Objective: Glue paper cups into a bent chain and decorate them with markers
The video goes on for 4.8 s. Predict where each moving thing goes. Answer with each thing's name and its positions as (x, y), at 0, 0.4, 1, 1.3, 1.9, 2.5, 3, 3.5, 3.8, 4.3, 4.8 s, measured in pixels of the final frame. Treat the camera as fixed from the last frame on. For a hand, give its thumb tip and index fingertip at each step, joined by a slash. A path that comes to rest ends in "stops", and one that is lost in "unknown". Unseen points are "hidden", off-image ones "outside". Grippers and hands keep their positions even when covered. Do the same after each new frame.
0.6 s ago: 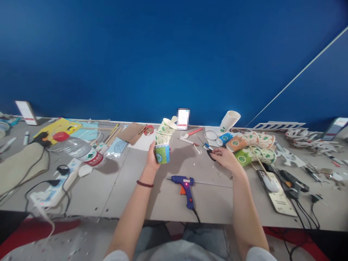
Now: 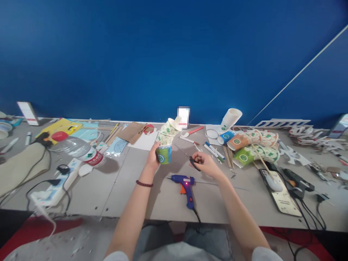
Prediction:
bent chain of patterned paper cups: (166, 141) (168, 142) (169, 142) (169, 142) (170, 143) (171, 146) (172, 148) (172, 148) (173, 148) (173, 150) (172, 146)
left hand: (160, 141)/(164, 138) (162, 142)/(167, 141) (165, 143)/(166, 140) (165, 144)/(167, 141) (165, 145)/(169, 143) (166, 145)/(172, 147) (166, 146)/(174, 150) (165, 146)/(173, 148) (166, 147)/(174, 149) (166, 148)/(174, 150) (167, 147)/(171, 145)
right hand: (189, 164)/(194, 162) (189, 165)/(194, 163) (190, 165)/(195, 164) (190, 166)/(195, 165) (191, 167)/(197, 165) (193, 168)/(198, 165) (196, 169)/(199, 166) (195, 168)/(198, 166) (197, 168)/(198, 166) (199, 169)/(200, 168) (198, 166)/(199, 166)

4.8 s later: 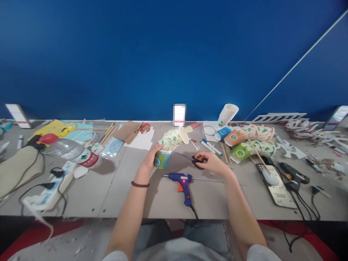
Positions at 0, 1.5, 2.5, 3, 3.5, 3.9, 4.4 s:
left hand: (163, 145)/(167, 144) (158, 142)/(168, 144) (162, 145)/(171, 150) stops
right hand: (195, 164)/(196, 163) (194, 167)/(196, 163) (191, 169)/(194, 165) (193, 167)/(194, 164) (192, 170)/(194, 166) stops

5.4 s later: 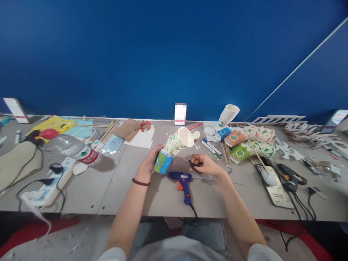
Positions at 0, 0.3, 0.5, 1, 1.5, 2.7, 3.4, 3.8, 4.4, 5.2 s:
bent chain of patterned paper cups: (171, 149) (170, 149) (170, 148) (171, 146) (170, 148) (155, 139) (165, 142) (166, 141) (168, 142) (169, 141)
black-handled scissors: (189, 162) (188, 162) (189, 161) (189, 161) (190, 161) (198, 156) (188, 158) stops
left hand: (165, 146)/(173, 150) (165, 145)/(173, 149) (164, 145)/(173, 149) (164, 144)/(171, 147) (164, 145)/(171, 148) (149, 137)/(159, 137) (159, 140)/(167, 142) (160, 140)/(167, 141) (163, 141)/(167, 141) (165, 143)/(166, 139)
right hand: (191, 170)/(195, 166) (192, 169)/(194, 165) (193, 169)/(194, 165) (193, 168)/(195, 164) (194, 168)/(194, 165) (196, 161)/(200, 161) (190, 164)/(194, 165) (190, 163)/(194, 165) (191, 163)/(197, 165) (188, 162)/(194, 163)

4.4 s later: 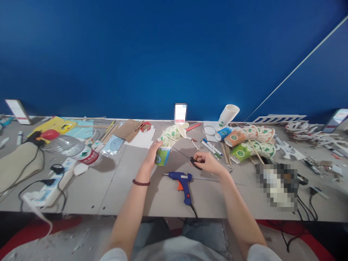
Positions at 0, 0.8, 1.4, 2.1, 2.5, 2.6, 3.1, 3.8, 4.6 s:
bent chain of patterned paper cups: (167, 142) (169, 141) (172, 138) (167, 141) (167, 141) (166, 141) (166, 143) (165, 141) (164, 149)
left hand: (163, 142)/(167, 141) (165, 143)/(166, 139) (167, 146)/(161, 131) (174, 151)/(157, 133) (170, 148)/(160, 135) (170, 148)/(161, 136) (171, 149)/(160, 137) (168, 146)/(158, 136) (165, 144)/(160, 140)
right hand: (191, 164)/(197, 165) (188, 162)/(194, 163) (192, 158)/(194, 157) (190, 159)/(192, 158) (189, 160)/(190, 159) (189, 160)/(190, 158) (188, 160)/(190, 158) (187, 161)/(189, 159) (184, 164)/(191, 165)

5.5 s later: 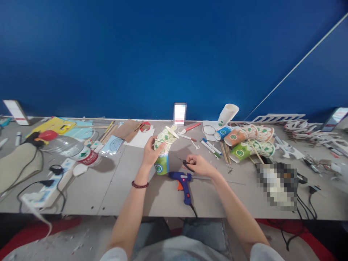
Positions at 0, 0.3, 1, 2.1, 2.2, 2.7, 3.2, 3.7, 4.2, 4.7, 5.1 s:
bent chain of patterned paper cups: (163, 149) (163, 149) (165, 149) (166, 149) (167, 149) (167, 148) (167, 148) (171, 147) stops
left hand: (165, 143)/(161, 140) (165, 144)/(160, 140) (168, 147)/(164, 141) (168, 148)/(164, 140) (168, 148)/(164, 140) (168, 149)/(164, 139) (168, 151)/(163, 139) (171, 155)/(166, 138) (170, 153)/(165, 138) (168, 153)/(161, 138) (172, 156)/(164, 139)
right hand: (182, 166)/(190, 167) (182, 166)/(190, 167) (182, 167)/(190, 167) (182, 167)/(190, 167) (181, 167)/(189, 168) (180, 167)/(188, 167) (180, 168)/(187, 168) (188, 160)/(190, 158) (186, 161)/(188, 161) stops

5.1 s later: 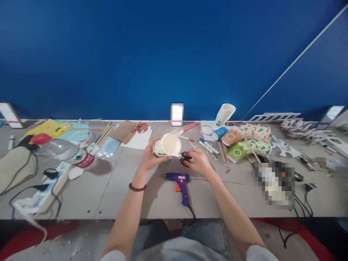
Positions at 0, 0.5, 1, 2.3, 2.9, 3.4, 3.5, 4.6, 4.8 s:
bent chain of patterned paper cups: (167, 146) (134, 138) (155, 147) (157, 146) (158, 143) (154, 145) (153, 145) (150, 141) (151, 142)
black-handled scissors: (181, 157) (193, 149) (191, 152) stops
white marker pen: (212, 149) (212, 149) (212, 149) (208, 147) (202, 143) (202, 140) (203, 139) (207, 139) (209, 140)
left hand: (170, 157)/(161, 140) (140, 139)/(128, 131) (145, 137)/(151, 134) (150, 139)/(155, 138) (151, 141)/(155, 140) (144, 136)/(155, 136) (142, 136)/(155, 136) (144, 137)/(150, 135) (142, 136)/(151, 135)
right hand: (185, 160)/(185, 159) (193, 153)/(194, 153) (195, 157)/(197, 155) (210, 149)/(209, 146) (205, 146)/(205, 143) (202, 143)/(199, 143) (204, 142)/(199, 143) (205, 140)/(204, 142) (206, 141)/(206, 141)

